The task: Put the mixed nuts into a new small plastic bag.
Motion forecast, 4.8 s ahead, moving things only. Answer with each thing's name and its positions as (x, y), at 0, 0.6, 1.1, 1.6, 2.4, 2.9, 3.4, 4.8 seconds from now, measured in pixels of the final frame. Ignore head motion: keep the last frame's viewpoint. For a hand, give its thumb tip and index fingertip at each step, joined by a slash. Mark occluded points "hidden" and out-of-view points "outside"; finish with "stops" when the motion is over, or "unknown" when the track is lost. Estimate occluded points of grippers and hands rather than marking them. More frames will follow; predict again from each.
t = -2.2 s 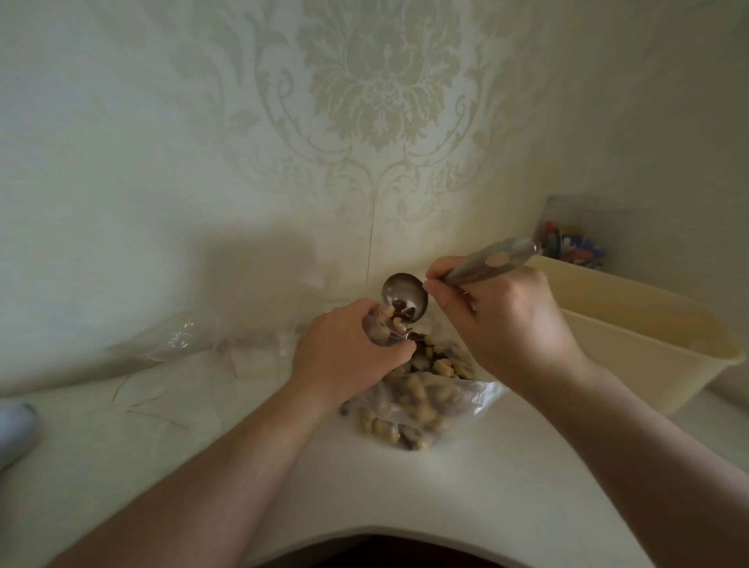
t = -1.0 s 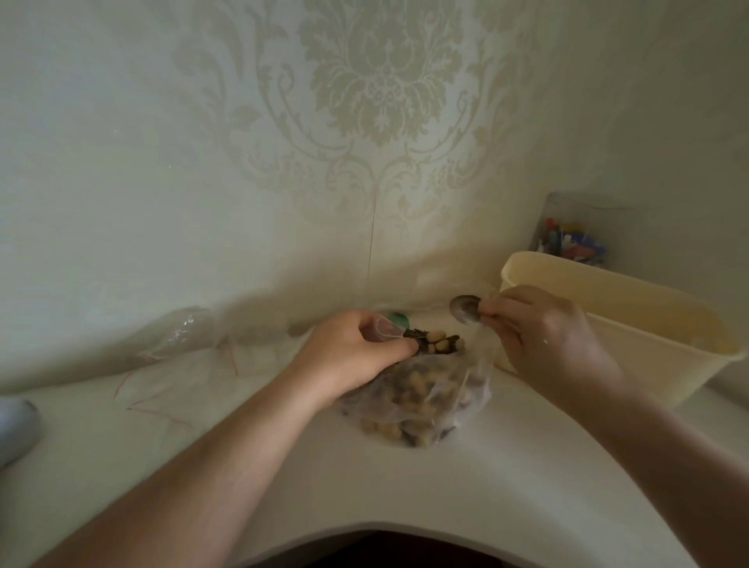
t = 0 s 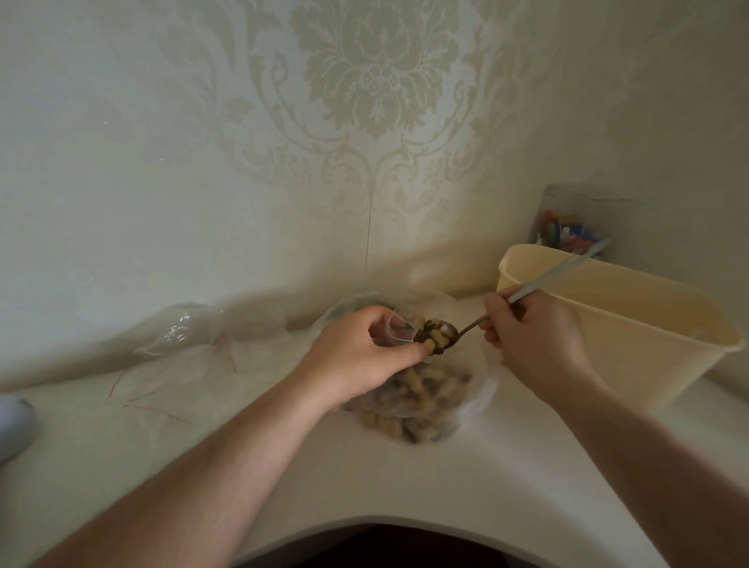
long metal spoon: (510, 299) (534, 256) (481, 262) (462, 272) (470, 296) (454, 309) (472, 302) (512, 252)
small zip bag of nuts: (394, 337) (393, 336) (396, 332) (397, 331) (376, 330) stops
left hand: (431, 348)/(411, 331) (426, 342)/(399, 334) (427, 339)/(396, 338) (425, 341)/(397, 339) (400, 324)/(376, 290) (403, 328)/(378, 290) (394, 332)/(379, 301) (399, 333)/(373, 291)
right hand: (490, 293)/(483, 312) (508, 252)/(506, 272) (457, 264)/(461, 275) (441, 270)/(447, 281) (458, 296)/(456, 301) (431, 308)/(442, 339) (449, 298)/(450, 323) (481, 248)/(476, 272)

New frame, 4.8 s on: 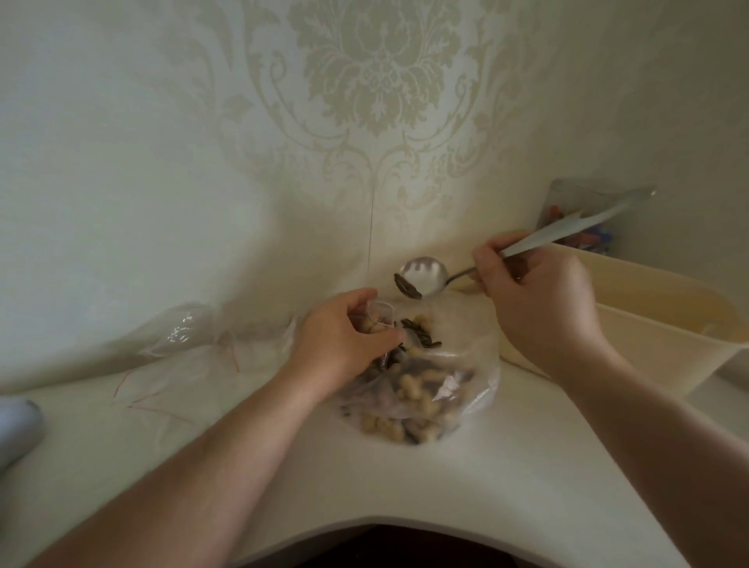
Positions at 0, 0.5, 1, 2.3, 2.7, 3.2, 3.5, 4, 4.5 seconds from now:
long metal spoon: (515, 249) (490, 281) (491, 306) hidden hidden hidden hidden hidden hidden
small zip bag of nuts: (374, 330) (377, 329) (371, 335) (387, 304) (406, 295) (401, 296) (399, 297) (408, 315) (406, 333)
left hand: (402, 332)/(376, 290) (402, 333)/(382, 291) (369, 348)/(381, 304) (399, 315)/(383, 277) (405, 317)/(398, 291) (414, 315)/(404, 305) (410, 324)/(402, 305) (404, 316)/(409, 303) (407, 297)/(409, 315)
right hand: (484, 245)/(479, 270) (459, 275)/(455, 279) (468, 298)/(461, 295) (393, 317)/(396, 299) (417, 302)/(415, 290) (411, 315)/(404, 291) (413, 317)/(405, 295) (415, 311)/(408, 304) (410, 316)/(409, 322)

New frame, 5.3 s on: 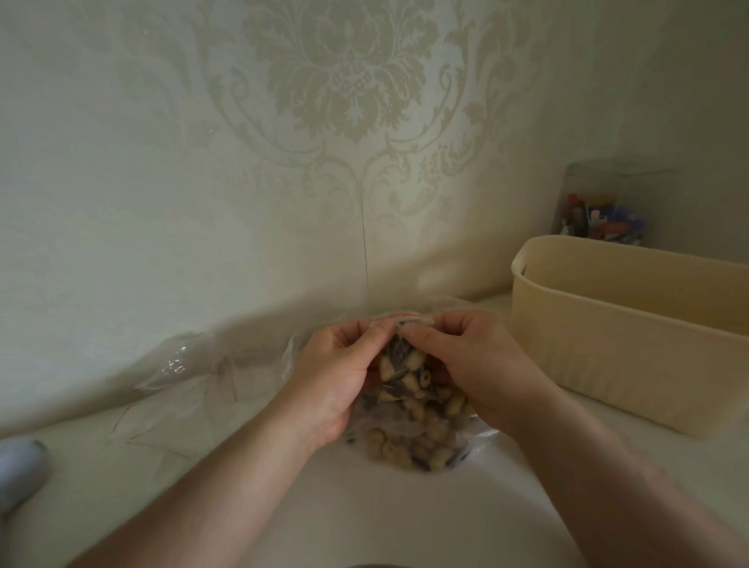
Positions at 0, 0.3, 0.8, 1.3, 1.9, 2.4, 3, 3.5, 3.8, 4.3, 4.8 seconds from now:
small zip bag of nuts: (401, 354) (401, 351) (410, 328) (407, 326) (406, 336) (395, 337) (395, 343) (390, 340) (390, 340) (393, 345) (395, 343)
left hand: (391, 323)/(403, 331) (394, 329)/(398, 326) (406, 338)/(403, 317) (412, 366)/(411, 330) (385, 317)/(392, 317) (375, 309)/(376, 304) (371, 312)/(374, 305) (370, 307)/(373, 302) (369, 309)/(375, 305) (376, 311)/(380, 309) (376, 311)/(381, 308)
right hand: (405, 328)/(402, 340) (413, 325)/(409, 331) (425, 305)/(418, 303) (409, 330)/(397, 314) (419, 311)/(414, 315) (418, 310)/(410, 321) (418, 307)/(417, 313) (416, 310)/(417, 308) (416, 309)/(417, 315) stops

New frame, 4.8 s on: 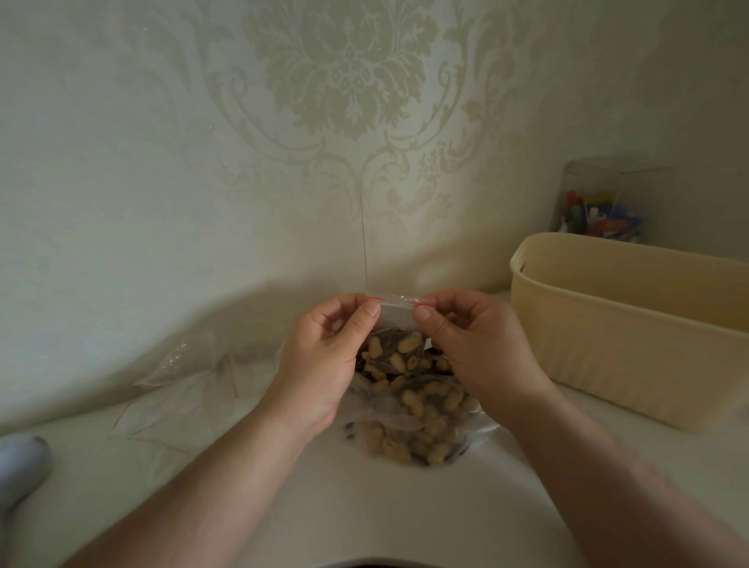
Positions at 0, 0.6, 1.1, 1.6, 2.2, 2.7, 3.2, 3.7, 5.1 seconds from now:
small zip bag of nuts: (394, 340) (395, 343) (393, 346) (397, 350) (395, 347) (396, 347) (394, 350) (419, 302) (409, 331)
left hand: (375, 308)/(381, 305) (386, 314)/(388, 310) (384, 308)/(387, 308) (390, 313)/(401, 315) (387, 308)/(391, 309) (389, 316)/(393, 316) (378, 311)/(389, 310) (407, 318)/(393, 302) (411, 332)/(400, 316)
right hand: (414, 307)/(411, 310) (411, 307)/(405, 309) (404, 314)/(401, 316) (400, 319)/(402, 314) (404, 316)/(404, 319) (404, 316)/(403, 310) (414, 320)/(412, 317) (436, 297)/(431, 303) (420, 302)/(409, 311)

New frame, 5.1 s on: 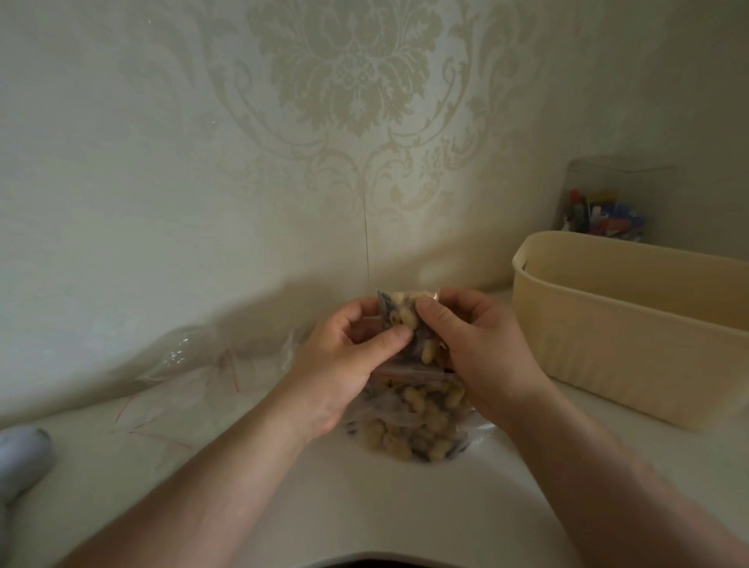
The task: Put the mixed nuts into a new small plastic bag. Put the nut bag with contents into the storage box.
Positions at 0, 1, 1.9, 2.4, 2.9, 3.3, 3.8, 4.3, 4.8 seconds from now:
small zip bag of nuts: (411, 328) (407, 323) (686, 208) (677, 327) (679, 344) (659, 347) hidden hidden hidden
cream plastic storage box: (633, 326) (633, 326) (714, 300) outside outside outside outside (611, 308) (611, 308)
left hand: (413, 328)/(402, 313) (412, 337)/(408, 321) (647, 300)/(634, 293) (674, 391)/(655, 387) (691, 395)/(672, 383) (694, 394)/(669, 387) (672, 315)/(633, 327) (388, 378)/(394, 370) (185, 426)/(198, 415)
right hand: (422, 299)/(411, 308) (416, 307)/(400, 317) (678, 198)/(691, 208) (697, 313)/(704, 326) (703, 317)/(691, 322) (670, 335)/(646, 340) (714, 299)/(736, 342) (464, 361)/(464, 368) (289, 416)/(283, 412)

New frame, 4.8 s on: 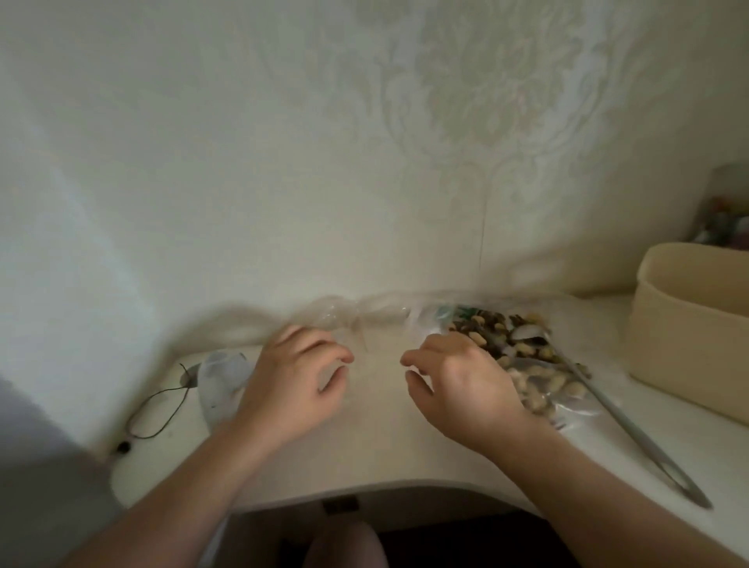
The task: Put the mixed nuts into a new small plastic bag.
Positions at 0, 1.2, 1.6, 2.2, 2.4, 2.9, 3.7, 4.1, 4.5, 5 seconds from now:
empty small clear zip bag: hidden (492, 285) (362, 227) (424, 261) (490, 278) (524, 292) (526, 291) (518, 297) stops
empty small clear zip bag: hidden (495, 293) (406, 309) hidden hidden hidden hidden hidden hidden hidden
left hand: (339, 366)/(346, 361) (484, 274)/(484, 265) (354, 232)/(356, 224) (421, 271)/(422, 274) (482, 263)/(466, 272) (495, 272)/(481, 245) (489, 286)/(495, 278) (478, 287)/(477, 268) (489, 279)/(471, 261) (476, 285)/(484, 282)
right hand: (413, 372)/(407, 370) (481, 305)/(488, 284) (420, 317)/(406, 302) (446, 292)/(453, 257) (510, 282)/(508, 281) (561, 280)/(550, 288) (565, 288)/(546, 301) (551, 298)/(540, 296) (556, 297)/(545, 290) (554, 298)/(555, 292)

